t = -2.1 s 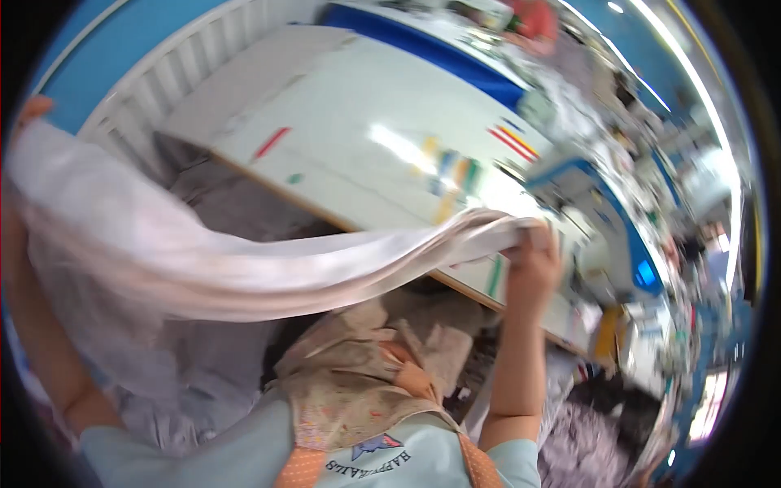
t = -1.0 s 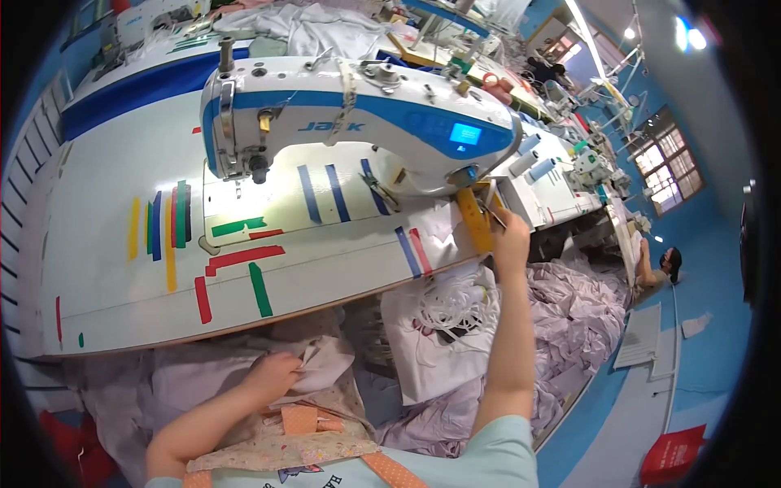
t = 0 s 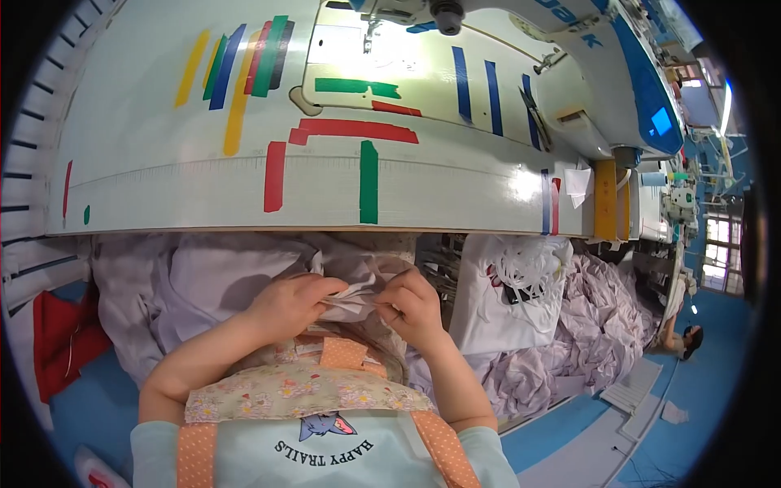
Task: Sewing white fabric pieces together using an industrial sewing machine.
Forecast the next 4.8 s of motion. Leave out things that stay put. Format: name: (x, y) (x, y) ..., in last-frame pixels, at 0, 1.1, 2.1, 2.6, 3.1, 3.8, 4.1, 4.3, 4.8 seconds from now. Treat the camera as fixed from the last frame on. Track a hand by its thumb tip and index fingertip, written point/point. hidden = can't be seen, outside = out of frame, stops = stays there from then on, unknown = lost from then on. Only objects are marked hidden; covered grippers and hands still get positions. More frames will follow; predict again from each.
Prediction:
left hand: (322, 309)/(336, 297) (322, 310)/(343, 300) (324, 314)/(350, 307) (327, 315)/(359, 303) (331, 314)/(355, 291) (346, 309)/(352, 292) (341, 306)/(347, 294) (343, 303)/(358, 291) (341, 304)/(356, 301)
right hand: (377, 303)/(380, 297) (363, 306)/(362, 300) (375, 305)/(380, 302) (385, 309)/(387, 297) (390, 303)/(386, 299) (376, 292)/(381, 289) (380, 286)/(386, 284) (384, 285)/(386, 282) (393, 283)/(391, 280)

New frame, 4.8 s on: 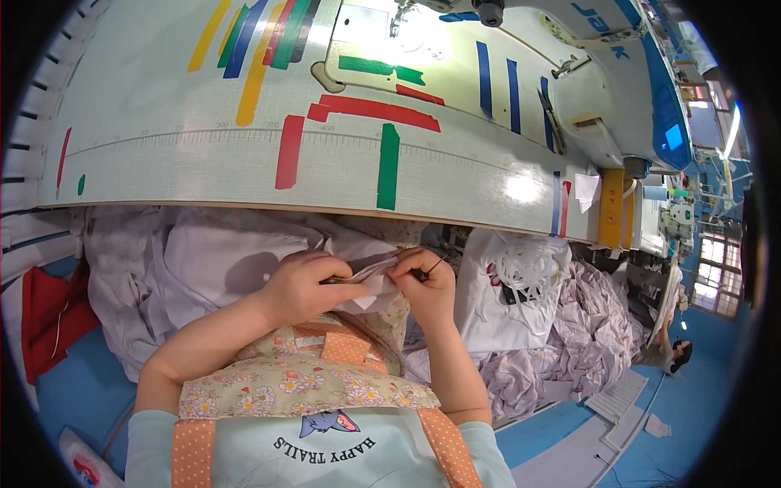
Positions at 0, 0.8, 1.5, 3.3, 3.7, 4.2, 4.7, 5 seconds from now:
white fabric piece with pale pink lining: (262, 254) (263, 257) (264, 258) (308, 281) (313, 278) (299, 278) (294, 278) (305, 278)
black-handled awl: (427, 272) (429, 299) (418, 317) (500, 353) (497, 349) (492, 334) (497, 341) (499, 351)
left hand: (344, 293)/(360, 291) (373, 300)/(365, 291) (374, 299)/(367, 288) (257, 267)/(255, 260) (261, 262)/(259, 257) (241, 253)/(235, 249) (235, 251)/(235, 242) (263, 233)/(258, 228)
right hand: (397, 275)/(396, 271) (392, 288)/(403, 280) (388, 303)/(392, 285) (488, 332)/(488, 333) (485, 329)/(484, 330) (495, 317)/(494, 313) (502, 323)/(500, 321) (502, 333)/(500, 332)

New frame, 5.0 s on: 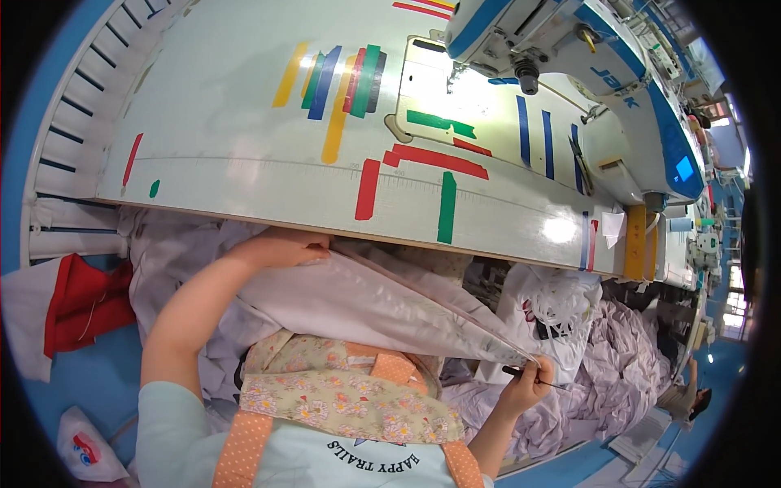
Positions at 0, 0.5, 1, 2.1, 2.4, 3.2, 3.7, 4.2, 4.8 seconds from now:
white fabric piece with pale pink lining: (360, 301) (354, 301) (359, 304) (431, 266) (431, 261) (398, 261) (392, 254) (378, 263) (394, 262)
black-handled awl: (530, 378) (530, 372) (528, 371) (598, 263) (598, 253) (612, 248) (590, 239) hidden hidden
left hand: (324, 259)/(319, 254) (304, 290)/(304, 277) (314, 270)/(310, 265) (331, 210)/(335, 209) (349, 205)/(353, 203) (357, 224)/(396, 214) (358, 225)/(401, 211) (360, 226)/(399, 208) (382, 269)/(384, 260)
right hand: (534, 361)/(532, 360) (535, 355)/(533, 355) (533, 354)/(532, 351) (586, 258)/(589, 256) (584, 247)/(588, 249) (592, 251)/(596, 255) (567, 260)/(576, 235) (429, 281)/(422, 237) (427, 276)/(418, 234)

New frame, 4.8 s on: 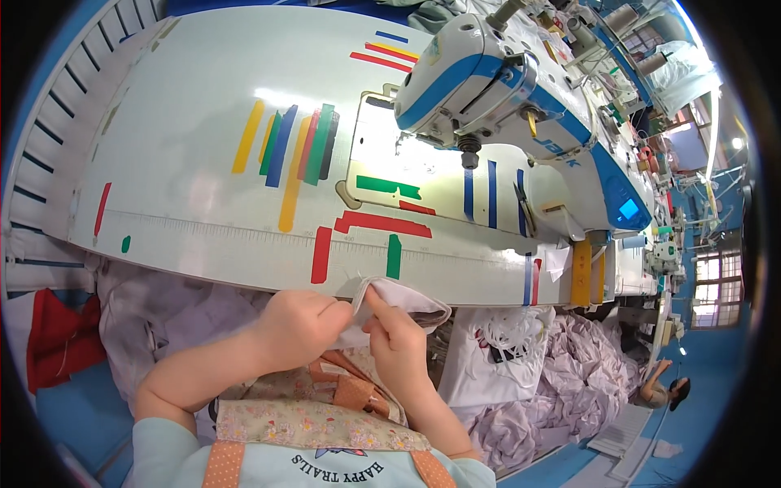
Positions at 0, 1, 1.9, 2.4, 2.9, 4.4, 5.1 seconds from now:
white fabric piece with pale pink lining: (348, 315) (302, 341) (245, 262) (327, 276) (306, 265) (292, 268) (300, 272)
black-handled awl: hidden hidden hidden hidden (602, 256) (597, 280) (597, 280)
left hand: (338, 321)/(339, 315) (228, 330)/(223, 322) (128, 156)/(128, 125) (344, 200)/(345, 193) (359, 205)/(359, 199) (359, 219)/(363, 213) (366, 211)/(358, 203)
right hand: (379, 324)/(369, 288) (426, 340)/(438, 316) (390, 244)/(400, 213) (451, 293)/(454, 275) (583, 265)/(586, 260) (393, 224)/(393, 215) (430, 224)/(423, 210)

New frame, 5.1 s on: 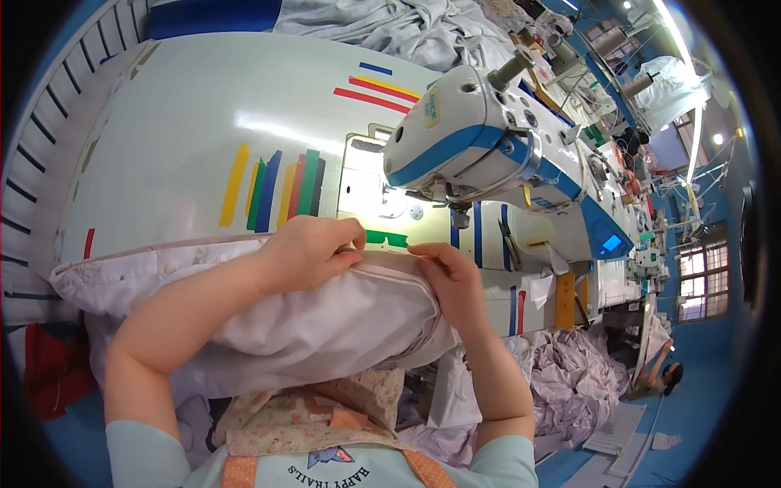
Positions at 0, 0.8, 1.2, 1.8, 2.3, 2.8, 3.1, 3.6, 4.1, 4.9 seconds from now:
white fabric piece with pale pink lining: (293, 323) (308, 318) (308, 317) (305, 322) (307, 320) (316, 298) (321, 293) (315, 303) (324, 302) (316, 309)
left hand: (355, 262)/(347, 254) (347, 268)/(348, 260) (346, 265)/(347, 260) (351, 257)/(336, 253) (352, 254)/(346, 249) (364, 217)/(359, 212) (368, 205)/(361, 203) (355, 234)/(372, 221) (362, 232)/(373, 221) (358, 250)/(361, 246)
right hand: (417, 268)/(410, 255) (406, 273)/(400, 262) (405, 277)/(402, 269) (403, 270)/(414, 271) (407, 270)/(405, 265) (414, 238)/(405, 227) (416, 237)/(408, 232) (420, 233)/(415, 231) (419, 227)/(414, 224) (426, 236)/(417, 229)

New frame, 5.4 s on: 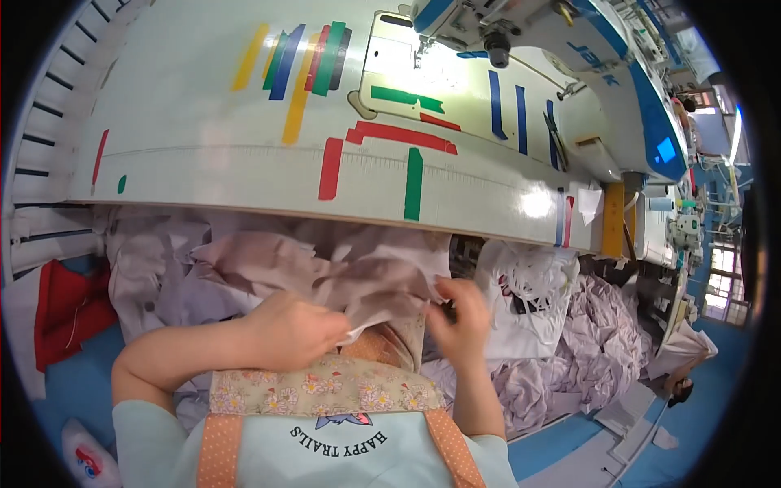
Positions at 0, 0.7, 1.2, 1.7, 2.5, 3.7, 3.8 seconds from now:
white fabric piece with pale pink lining: (330, 278) (340, 283) (332, 285) (341, 317) (354, 196) (368, 168) (368, 173)
left hand: (338, 340)/(331, 336) (347, 325)/(345, 316) (318, 336)/(326, 328) (305, 352)/(298, 340) (351, 104)/(377, 100) (378, 79)/(391, 79) (383, 86)/(396, 84)
right hand: (420, 312)/(430, 285) (457, 330)/(461, 312) (394, 334)/(393, 334) (421, 345)/(422, 350) (444, 125)/(426, 110) (455, 107)/(456, 109) (455, 114)/(459, 114)

